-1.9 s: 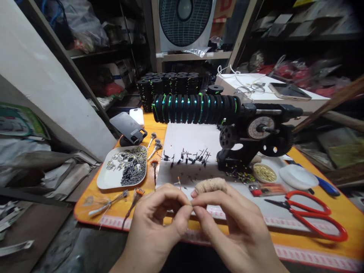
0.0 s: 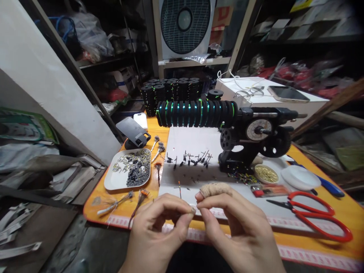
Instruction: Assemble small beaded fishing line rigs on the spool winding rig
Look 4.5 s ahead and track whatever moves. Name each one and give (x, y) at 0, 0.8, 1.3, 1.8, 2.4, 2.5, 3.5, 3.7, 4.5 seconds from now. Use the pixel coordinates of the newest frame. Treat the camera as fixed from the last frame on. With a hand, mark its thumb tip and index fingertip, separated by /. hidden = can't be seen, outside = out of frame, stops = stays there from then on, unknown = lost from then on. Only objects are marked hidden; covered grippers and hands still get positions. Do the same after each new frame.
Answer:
fishing line rig with black sleeve and orange bead: (180, 193) (182, 192) (184, 193) (185, 196) (175, 194) (180, 189) (178, 184) (172, 185) (178, 184)
left hand: (188, 212)/(193, 216) (186, 213)/(193, 213) (192, 212)/(195, 219) (194, 214)/(194, 217) (180, 212)/(187, 211) (175, 214)/(189, 208) (159, 201)/(163, 204) (159, 201)/(163, 204) (161, 199)/(164, 206)
right hand: (204, 210)/(200, 213) (202, 212)/(199, 219) (198, 215)/(200, 228) (209, 217)/(196, 213) (200, 211)/(198, 218) (200, 211)/(198, 217) (180, 206)/(179, 210) (181, 207)/(179, 210) (188, 209)/(187, 212)

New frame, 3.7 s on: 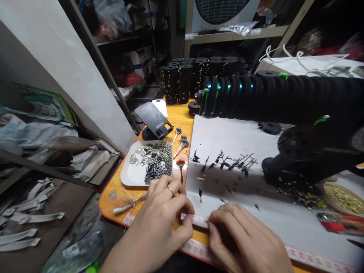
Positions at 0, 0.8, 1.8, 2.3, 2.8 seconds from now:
fishing line rig with black sleeve and orange bead: (201, 192) (209, 192) (211, 193) (210, 192) (217, 193)
right hand: (214, 223)/(212, 227) (225, 229)/(222, 232) (227, 231)/(225, 236) stops

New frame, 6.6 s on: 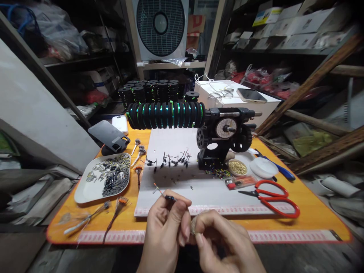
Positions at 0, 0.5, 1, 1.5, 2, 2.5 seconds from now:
fishing line rig with black sleeve and orange bead: (168, 197) (173, 189) (171, 192) (164, 182) stops
left hand: (187, 197)/(189, 208) (203, 240)/(198, 219) (171, 241)/(168, 251) (139, 208)/(143, 213) (139, 208)/(142, 213) (152, 215)/(153, 223)
right hand: (199, 232)/(197, 242) (200, 229)/(198, 238) (188, 237)/(184, 251) (172, 211)/(168, 217) (170, 213)/(167, 217) (172, 218)/(168, 224)

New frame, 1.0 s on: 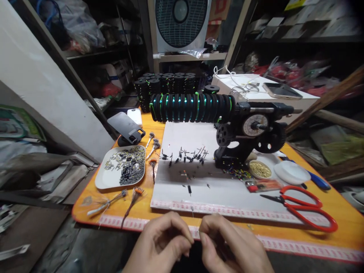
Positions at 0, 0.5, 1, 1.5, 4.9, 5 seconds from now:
fishing line rig with black sleeve and orange bead: (189, 187) (181, 177) (180, 176) (180, 179) (181, 197) (180, 197)
red-handled scissors: (299, 206) (299, 206) (299, 206) (299, 206) hidden (272, 270)
left hand: (190, 236)/(187, 245) (155, 199)/(160, 205) (155, 200)/(158, 205) (171, 208)/(172, 216) (191, 226)/(196, 234) (191, 225)/(195, 234)
right hand: (207, 234)/(204, 248) (188, 206)/(184, 211) (186, 208)/(183, 212) (189, 213)/(185, 218) unknown

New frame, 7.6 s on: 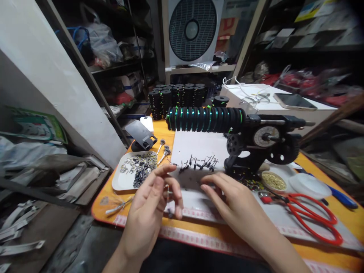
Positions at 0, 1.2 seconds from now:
fishing line rig with black sleeve and orange bead: (168, 196) (169, 146)
left hand: (164, 175)/(178, 172) (179, 141)/(182, 135)
right hand: (206, 186)/(201, 187) (207, 206)/(197, 197)

